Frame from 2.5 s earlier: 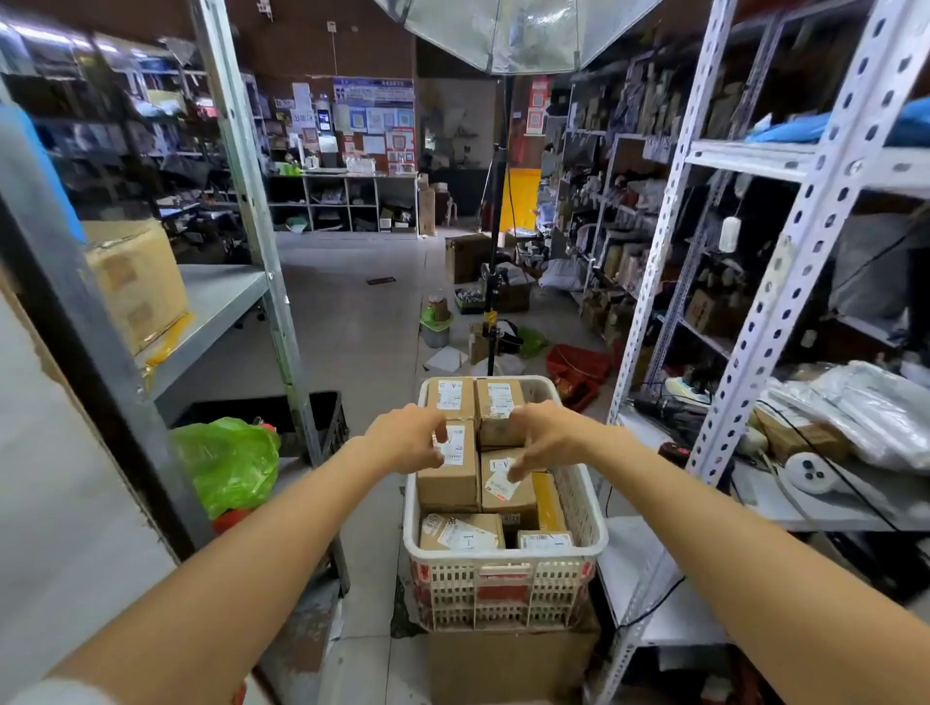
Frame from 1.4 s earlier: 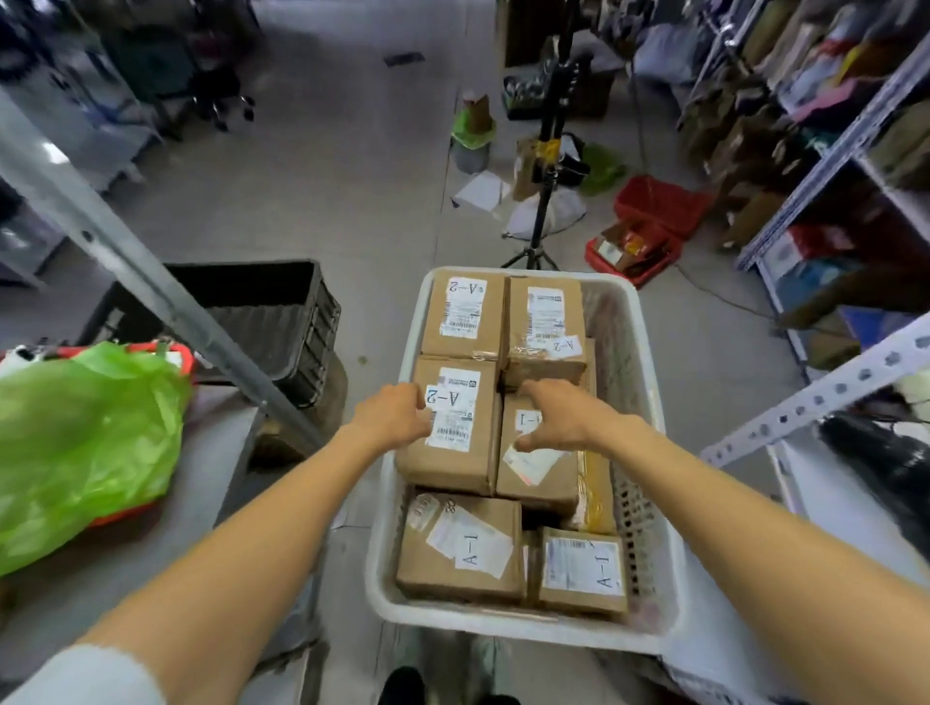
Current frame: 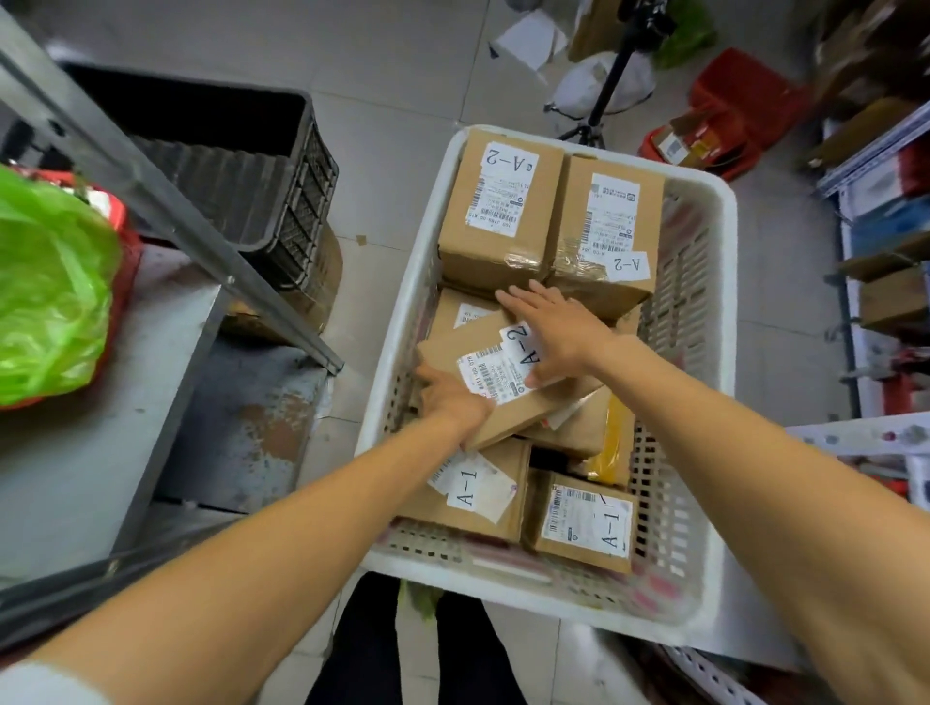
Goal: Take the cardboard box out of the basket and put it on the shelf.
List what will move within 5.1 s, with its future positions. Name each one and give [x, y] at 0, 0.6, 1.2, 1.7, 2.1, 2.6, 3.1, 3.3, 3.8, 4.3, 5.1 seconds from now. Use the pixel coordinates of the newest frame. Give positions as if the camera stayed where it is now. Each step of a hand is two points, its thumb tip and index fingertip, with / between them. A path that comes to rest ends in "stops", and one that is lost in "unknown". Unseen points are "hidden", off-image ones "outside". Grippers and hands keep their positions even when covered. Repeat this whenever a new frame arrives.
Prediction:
cardboard box labeled A-2: [501, 375] [517, 370] [551, 376] outside hidden hidden hidden hidden hidden hidden hidden
left hand: [490, 400]/[415, 365] [513, 376]/[469, 317] [541, 431]/[495, 290] unknown
right hand: [520, 384]/[497, 286] [511, 398]/[566, 351] [544, 439]/[595, 356] unknown

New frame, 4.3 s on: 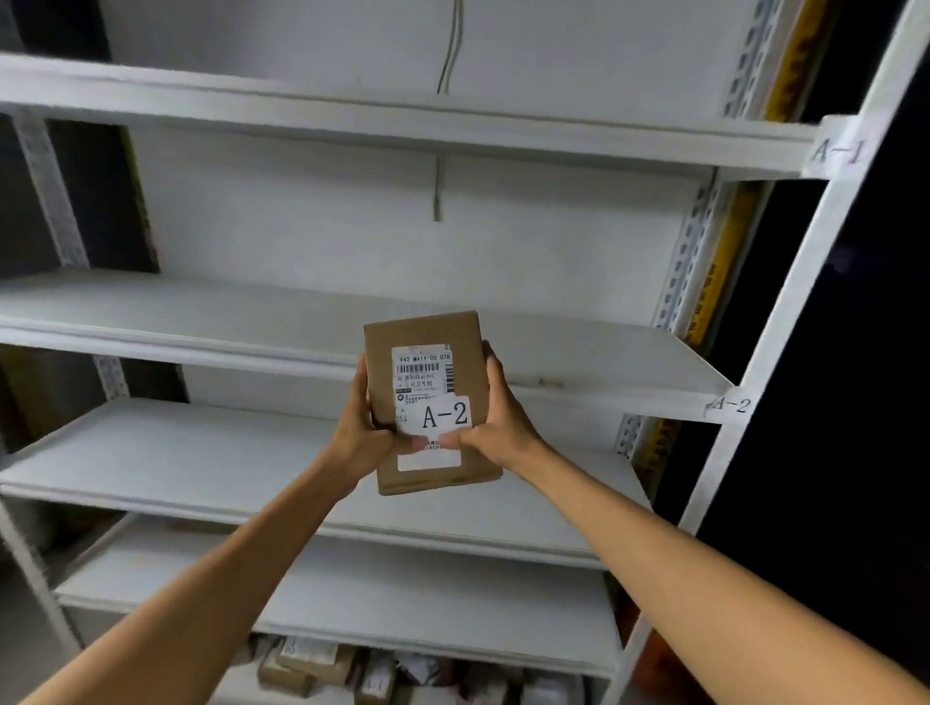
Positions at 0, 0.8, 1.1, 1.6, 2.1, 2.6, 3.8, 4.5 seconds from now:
cardboard box labeled A-2: [430, 401] [649, 389] [643, 457] [642, 477] [626, 454] [633, 458] [647, 484] hidden
left hand: [418, 454]/[387, 353] [616, 415]/[587, 359] [614, 487]/[582, 431] [613, 501]/[578, 451] [596, 486]/[577, 456] [598, 500]/[579, 459] [407, 525]/[398, 490] unknown
right hand: [437, 446]/[482, 347] [629, 445]/[679, 369] [633, 512]/[671, 441] [624, 505]/[664, 463] [616, 486]/[641, 474] [628, 489]/[594, 448] [440, 510]/[423, 475] outside

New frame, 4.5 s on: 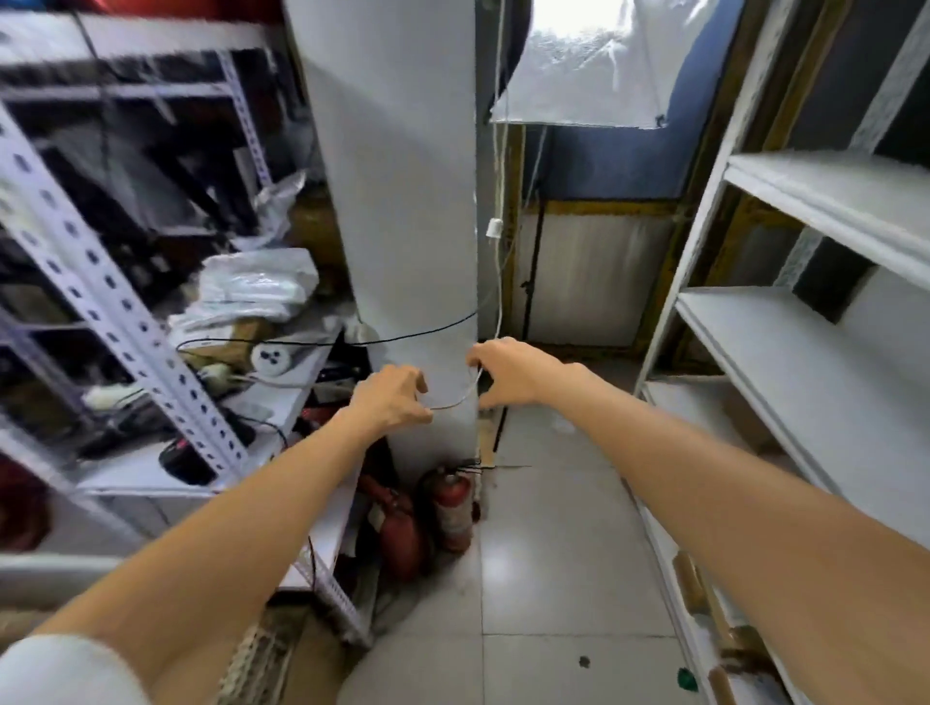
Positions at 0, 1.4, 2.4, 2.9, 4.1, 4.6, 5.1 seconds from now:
taped cardboard box labeled A-2: hidden outside outside outside outside [17, 686] [29, 695]
left hand: [432, 413]/[425, 390] outside outside outside outside [7, 647]/outside [9, 651]/outside
right hand: [479, 403]/[475, 364] outside outside outside [8, 653]/[49, 622] [20, 618]/[36, 590] [12, 644]/[111, 590]

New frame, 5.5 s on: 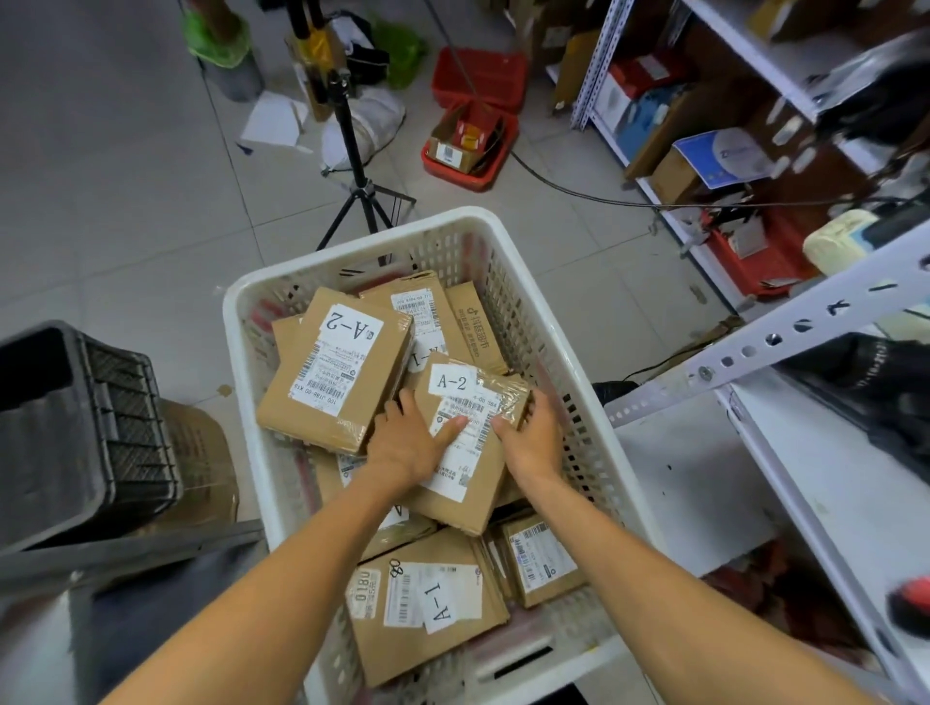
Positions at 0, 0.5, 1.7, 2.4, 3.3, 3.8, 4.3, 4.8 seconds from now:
taped cardboard box labeled A-2: [462, 440] [460, 451] outside outside hidden hidden hidden hidden
left hand: [464, 414]/[409, 391] [475, 452]/[414, 370] outside/[492, 564] outside unknown
right hand: [492, 415]/[519, 382] [451, 473]/[522, 410] outside/[707, 578] outside unknown

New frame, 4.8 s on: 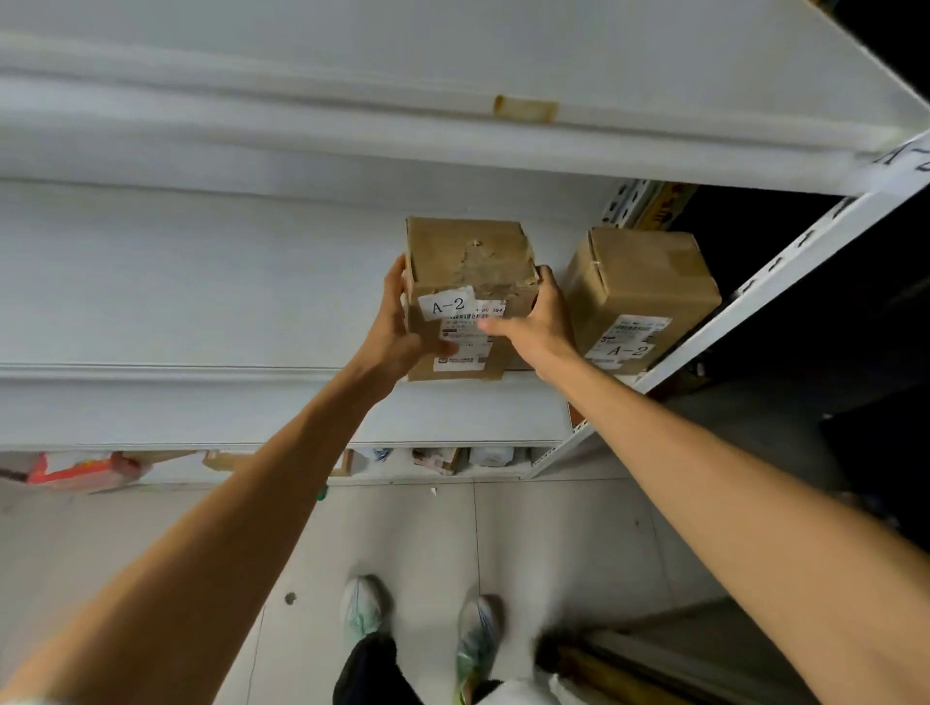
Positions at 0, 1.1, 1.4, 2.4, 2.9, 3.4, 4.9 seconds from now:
taped cardboard box labeled A-2: [468, 297] [533, 307] [543, 298] hidden hidden hidden hidden
left hand: [449, 356]/[417, 260] [483, 374]/[454, 296] [398, 403]/[382, 346] unknown
right hand: [467, 329]/[522, 278] [537, 328]/[503, 249] [457, 342]/[430, 309] unknown

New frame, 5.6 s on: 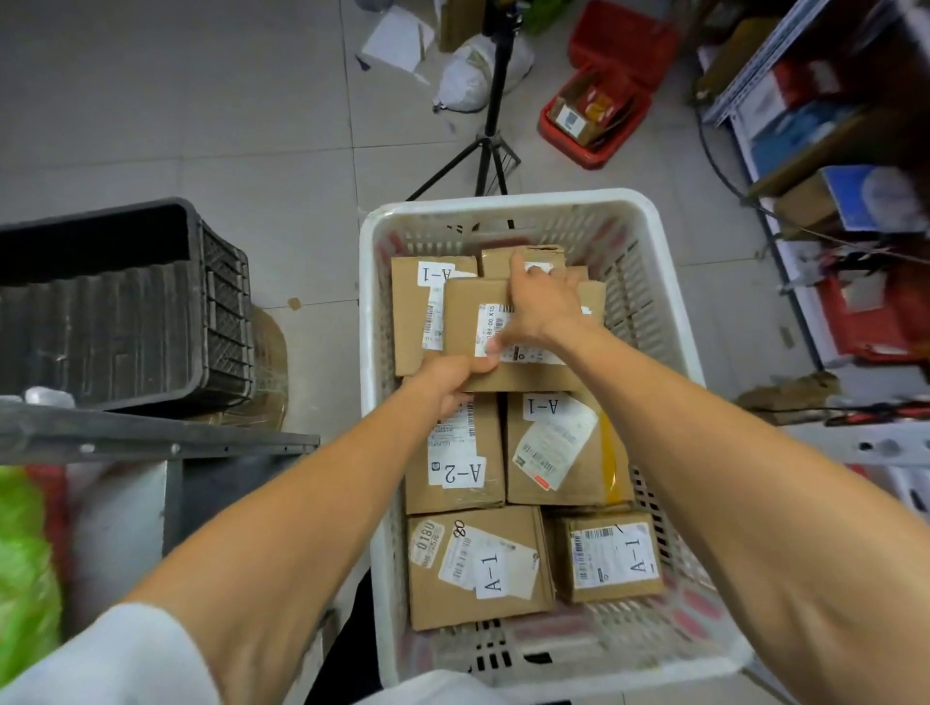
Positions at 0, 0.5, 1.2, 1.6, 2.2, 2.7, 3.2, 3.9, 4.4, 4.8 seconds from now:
cardboard box labeled A-2: [520, 333] [505, 284] [541, 246] [667, 371] outside outside hidden hidden hidden hidden
left hand: [499, 363]/[473, 354] [549, 329]/[469, 282] [554, 342]/[389, 155] [611, 479]/[502, 201] outside unknown
right hand: [486, 348]/[515, 264] [526, 247]/[566, 230] [563, 338]/[686, 103] [675, 515]/outside outside unknown

